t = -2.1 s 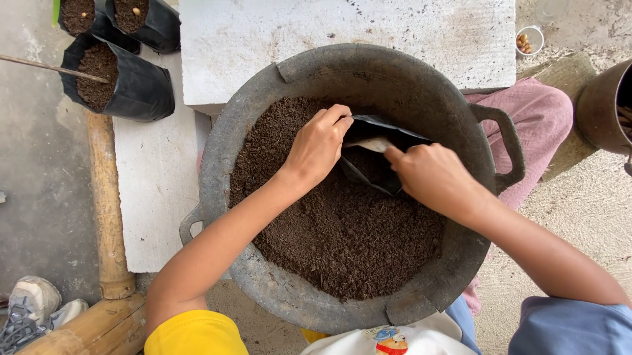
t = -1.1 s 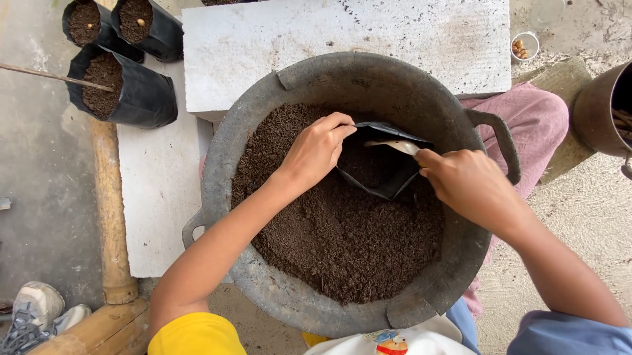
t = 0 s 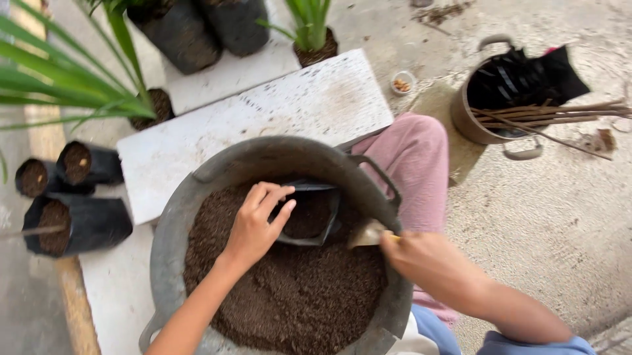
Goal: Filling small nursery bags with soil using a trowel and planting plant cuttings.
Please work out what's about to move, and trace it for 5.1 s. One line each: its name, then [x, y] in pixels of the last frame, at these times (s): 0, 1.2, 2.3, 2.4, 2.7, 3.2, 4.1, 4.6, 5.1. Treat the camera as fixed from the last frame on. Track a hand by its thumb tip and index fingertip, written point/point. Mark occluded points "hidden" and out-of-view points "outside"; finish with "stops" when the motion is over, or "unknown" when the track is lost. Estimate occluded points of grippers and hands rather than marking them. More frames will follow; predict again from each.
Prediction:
small trowel with wooden handle: [377, 236] [354, 255] stops
black plastic nursery bag: [308, 213] [290, 217] stops
single woody plant cutting: hidden hidden hidden hidden hidden [627, 128] [301, 189] [280, 192] [274, 202]
bundle of woody cuttings: [548, 116] [557, 135] [560, 145] [558, 147] [551, 150] [571, 141] [477, 124] stops
left hand: [291, 204]/[292, 189] [472, 135]/[479, 133] [491, 145]/[498, 136] [490, 143]/[498, 136] [502, 144]/[512, 137] [541, 147]/[554, 133] [246, 194]/[248, 182] [247, 199]/[253, 183] [263, 203]/[273, 196]
right hand: [412, 251]/[397, 239] [563, 164]/[564, 159] [606, 140]/[628, 139] [606, 140]/outside [622, 141]/outside outside [296, 188]/[297, 182] [277, 195]/[281, 193] [280, 203]/[280, 199]

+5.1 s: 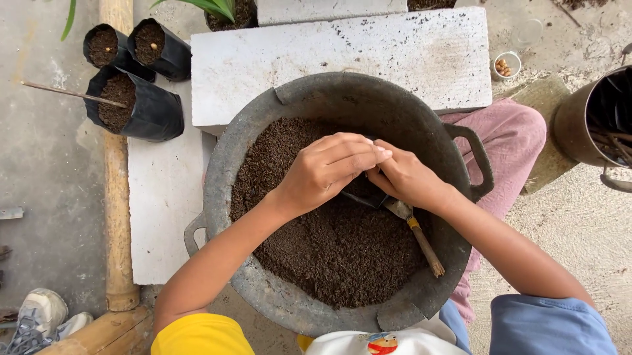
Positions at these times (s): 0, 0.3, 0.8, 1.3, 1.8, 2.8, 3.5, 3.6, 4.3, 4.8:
small trowel with wooden handle: [413, 224] [413, 224] [413, 224] [408, 208] [409, 189] [371, 225] [375, 228] [376, 224] [406, 153] [398, 153]
left hand: [370, 161]/[384, 157] [370, 163]/[383, 163] [371, 163]/[384, 163] [364, 156]/[381, 151] [359, 155]/[378, 143] [362, 161]/[385, 148] [358, 163]/[382, 151] [356, 162]/[380, 151] [353, 160]/[374, 149] [353, 160]/[374, 148]
right hand: [367, 164]/[369, 160] [369, 168]/[369, 165] [385, 165]/[389, 152] [415, 222]/[410, 215] [432, 194]/[433, 183] [396, 231]/[388, 219] [389, 231]/[395, 223] [391, 230]/[399, 222] [436, 160]/[440, 156] [423, 168]/[415, 149]

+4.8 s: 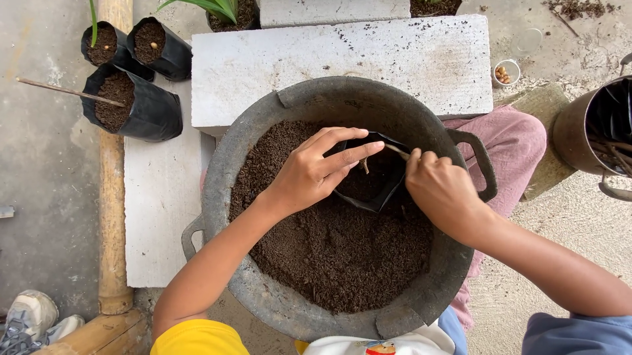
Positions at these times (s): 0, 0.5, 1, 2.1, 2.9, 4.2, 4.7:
small trowel with wooden handle: [399, 152] [389, 160] [395, 152] [391, 167] [369, 221] [347, 244] [426, 195]
right hand: [423, 168]/[416, 148] [408, 166]/[397, 151] [418, 165]/[405, 146] [423, 181]/[407, 167] [406, 247]/[384, 215] [374, 257]/[366, 264] [447, 206]/[447, 221]

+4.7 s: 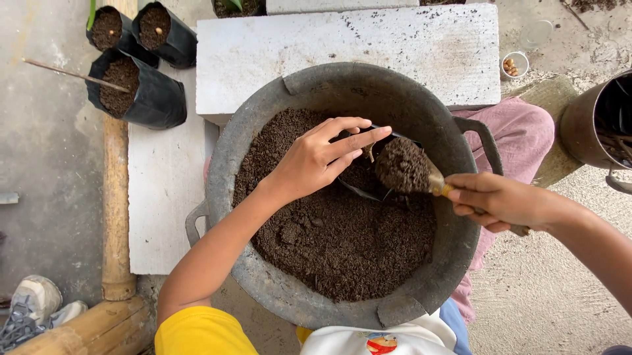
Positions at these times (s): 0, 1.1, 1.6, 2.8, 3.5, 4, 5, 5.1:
small trowel with wooden handle: [433, 182] [415, 151] [392, 170] [406, 154] [419, 153] [392, 141] [386, 135] [390, 134]
left hand: [354, 152]/[382, 132] [362, 150]/[387, 133] [362, 151]/[388, 135] [363, 153]/[389, 137] [357, 154]/[387, 136] [366, 158]/[392, 145] [363, 158]/[390, 141] [362, 158]/[389, 141]
right hand: [452, 195]/[453, 210] [450, 169]/[430, 148] [432, 187]/[409, 166] [441, 169]/[419, 154] [461, 175]/[447, 157] [418, 156]/[410, 147] [418, 156]/[403, 129] [420, 156]/[409, 132]

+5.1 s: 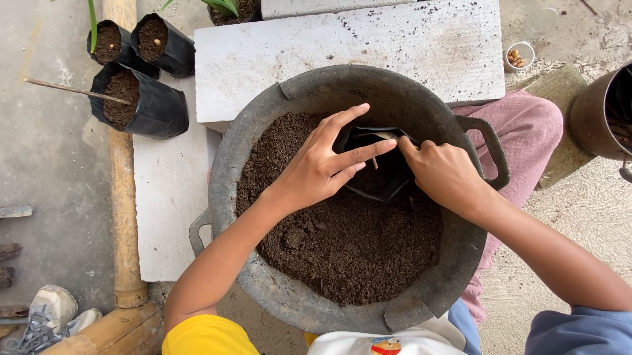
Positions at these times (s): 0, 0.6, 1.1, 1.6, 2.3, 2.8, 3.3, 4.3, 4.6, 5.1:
small trowel with wooden handle: [389, 136] [404, 145] [414, 155] [421, 165] [400, 173] [404, 170] [407, 167] [406, 157] [450, 189] [352, 206]
right hand: [421, 157]/[408, 133] [429, 163]/[423, 146] [444, 176]/[438, 160] [459, 186]/[446, 163] [437, 191]/[411, 161] [436, 181]/[416, 161] [429, 165]/[434, 168] [433, 158]/[414, 149] [504, 211]/[465, 187] [368, 226]/[360, 205]

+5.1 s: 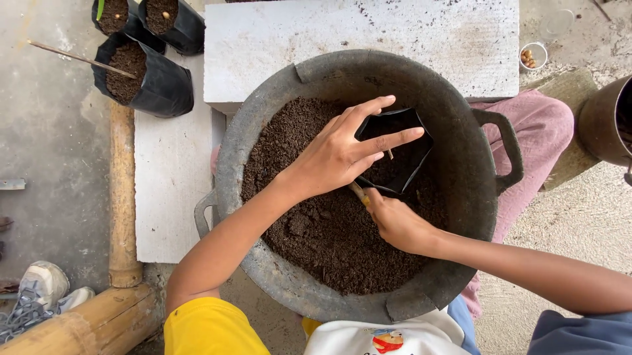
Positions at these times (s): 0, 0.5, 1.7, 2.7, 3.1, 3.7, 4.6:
small trowel with wooden handle: [360, 194] [350, 199] [348, 210] [456, 165] [429, 132] [417, 132] [415, 131]
right hand: [376, 215]/[368, 194] [368, 221]/[358, 199] [358, 218]/[355, 213] [476, 176]/[486, 187] [459, 159]/[451, 124] [449, 153]/[436, 120] [442, 145]/[429, 117]

